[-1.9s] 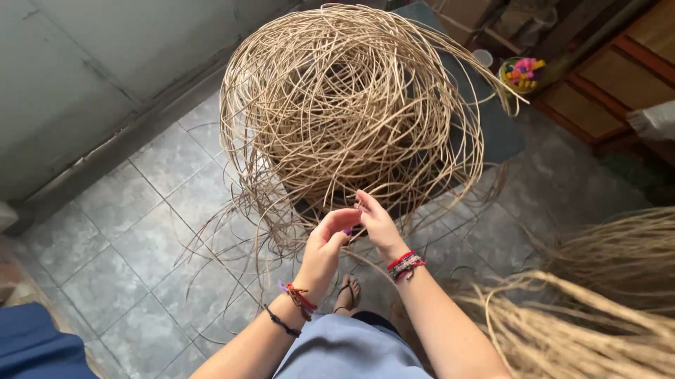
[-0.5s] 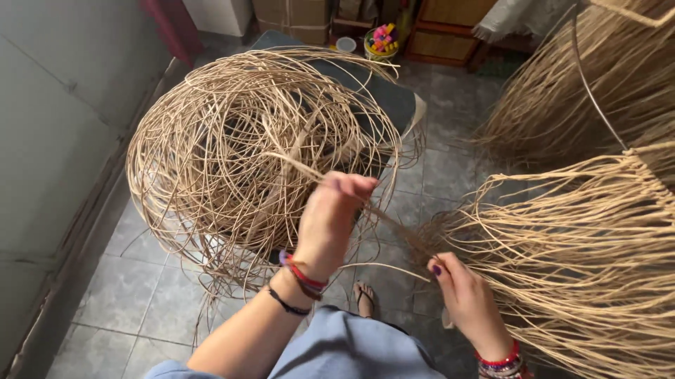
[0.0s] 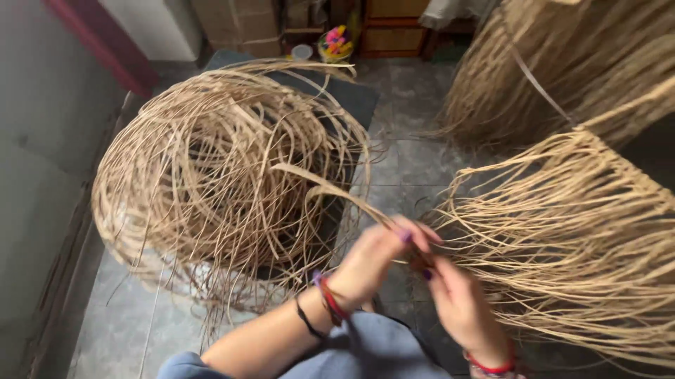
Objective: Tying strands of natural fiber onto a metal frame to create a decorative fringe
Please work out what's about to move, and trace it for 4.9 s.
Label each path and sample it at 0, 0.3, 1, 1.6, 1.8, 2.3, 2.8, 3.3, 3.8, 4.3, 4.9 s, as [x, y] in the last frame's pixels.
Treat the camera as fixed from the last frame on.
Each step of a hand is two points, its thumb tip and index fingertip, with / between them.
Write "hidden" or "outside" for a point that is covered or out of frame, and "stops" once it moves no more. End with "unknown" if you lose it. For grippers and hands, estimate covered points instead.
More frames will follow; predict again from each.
metal hoop frame with fiber fringe: [622, 205] [622, 205] [622, 205] [622, 205] [622, 205] [622, 205] [622, 205] outside outside outside outside
tan fiber strand: [385, 221] [411, 241] [510, 335] outside outside outside outside outside outside outside outside
left hand: [398, 226]/[417, 242] [375, 201]/[390, 216] [528, 319]/[532, 347] outside outside outside outside outside outside outside outside
right hand: [434, 272]/[422, 261] [454, 305]/[445, 307] outside outside outside outside outside outside outside outside outside

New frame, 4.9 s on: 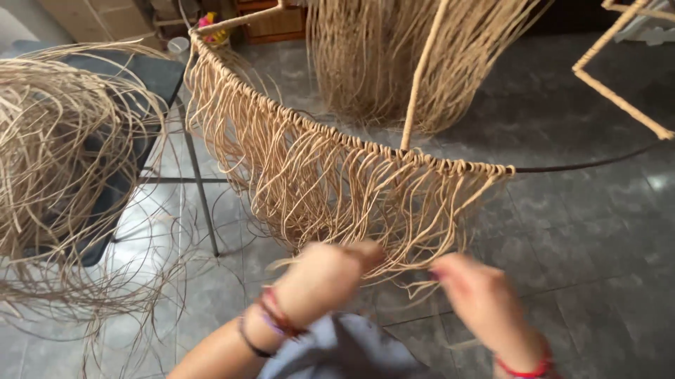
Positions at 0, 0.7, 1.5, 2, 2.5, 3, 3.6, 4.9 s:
tan fiber strand: [406, 267] [399, 249] [377, 243] [387, 242] [400, 246] [472, 222] [426, 208] [420, 198]
left hand: [354, 269]/[363, 266] [326, 257]/[325, 246] [320, 244]/[329, 245] [344, 240]/[343, 240] [376, 246]/[361, 253] [437, 235]/[441, 206] [426, 212]/[416, 188] [396, 213]/[410, 218]
right hand: [443, 276]/[435, 273] [453, 280]/[449, 280] [426, 264]/[422, 270] [427, 259]/[427, 276] [436, 263]/[420, 251] [519, 217]/[493, 207] [439, 184]/[435, 166] [430, 232]/[415, 235]

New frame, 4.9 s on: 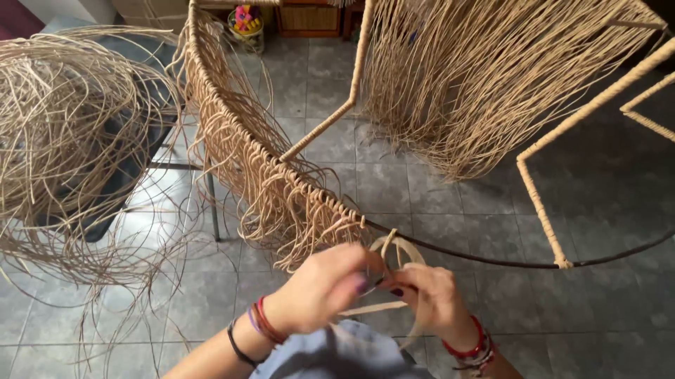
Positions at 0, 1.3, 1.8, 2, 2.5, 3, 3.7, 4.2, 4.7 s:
tan fiber strand: [392, 253] [375, 253] [376, 245] [373, 243] [372, 248] [351, 236] [345, 234] [356, 235] [360, 239]
left hand: [359, 271]/[376, 274] [287, 206]/[287, 187] [323, 232]/[355, 221] [235, 197]/[241, 186] [256, 219]/[268, 203] [312, 212]/[334, 238] [314, 127]/[312, 164] [331, 123]/[330, 158] [326, 146]/[332, 181]
right hand: [398, 285]/[385, 284] [382, 258]/[373, 264] [379, 257]/[370, 262] [377, 262]/[365, 259] [370, 268]/[356, 264] [365, 260]/[367, 242] [354, 269]/[342, 262] [363, 270]/[349, 265] [372, 271]/[356, 265]

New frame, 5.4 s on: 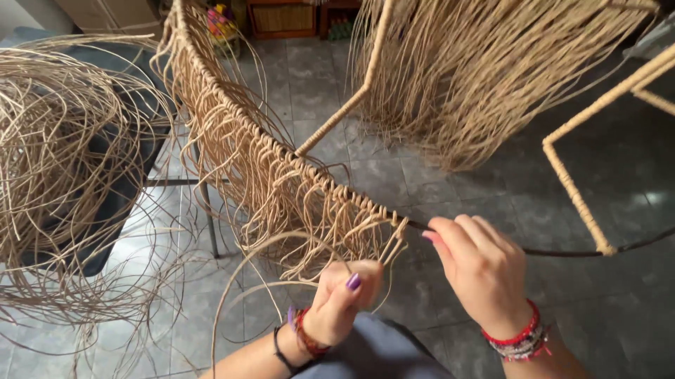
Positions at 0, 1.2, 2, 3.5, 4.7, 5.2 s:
metal hoop frame with fiber fringe: [295, 159] [295, 80] [316, 80] [267, 22] stops
tan fiber strand: [388, 251] [377, 175] [371, 123] hidden hidden hidden
tan fiber strand: hidden hidden hidden hidden [31, 138] [53, 143]
left hand: [356, 275]/[351, 307] [391, 152]/[402, 143] [368, 151]/[378, 140] [44, 165]/[47, 139] outside [56, 125]/[66, 103]
right hand: [427, 229]/[432, 226] [390, 147]/[392, 142] [399, 140]/[400, 137] [112, 195]/[95, 160] [107, 156]/[98, 154] [119, 143]/[111, 150]

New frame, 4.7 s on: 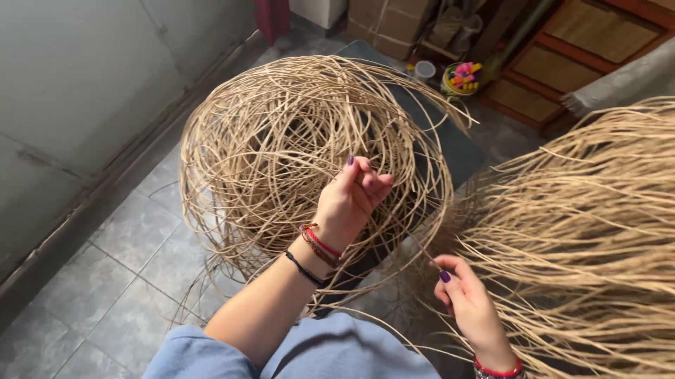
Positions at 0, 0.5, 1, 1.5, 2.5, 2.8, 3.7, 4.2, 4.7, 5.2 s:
tan fiber strand: [406, 230] [412, 237] [413, 248] [421, 242] [400, 297] [386, 290] [410, 349] outside outside outside
left hand: [358, 164]/[372, 170] [457, 256]/[464, 228] [430, 245]/[449, 250] [374, 228]/[375, 241] [342, 248]/[354, 264] [350, 255]/[363, 267] [369, 262]/[375, 288] [402, 322]/[403, 356] outside [432, 324]/[442, 352]
right hand: [443, 275]/[431, 262] [456, 266]/[440, 262] [464, 288]/[451, 287] [494, 290]/[487, 294] [455, 328]/[448, 327] [435, 343]/[431, 337] outside outside outside outside

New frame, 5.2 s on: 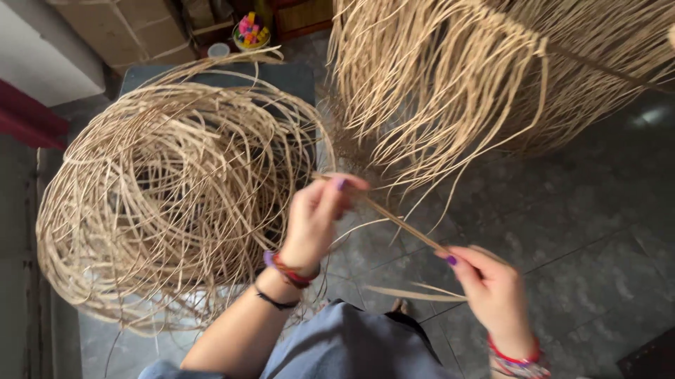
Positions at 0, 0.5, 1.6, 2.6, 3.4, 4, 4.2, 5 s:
tan fiber strand: [401, 223] [528, 269] [542, 252] [542, 235] [541, 181] [617, 45] [563, 43] [586, 114]
left hand: [345, 180]/[370, 191] [521, 273]/[511, 265] [527, 259]/[531, 241] [544, 244]/[533, 223] [498, 174]/[496, 174] [564, 95]/[570, 96] [543, 121]/[553, 80] [589, 151]/[578, 153]
right hand: [455, 258]/[443, 254] [544, 269]/[536, 274] [555, 249]/[550, 251] [546, 230]/[550, 237] [591, 206]/[584, 203] [663, 74]/[659, 67] [598, 61]/[590, 51] [594, 141]/[558, 128]

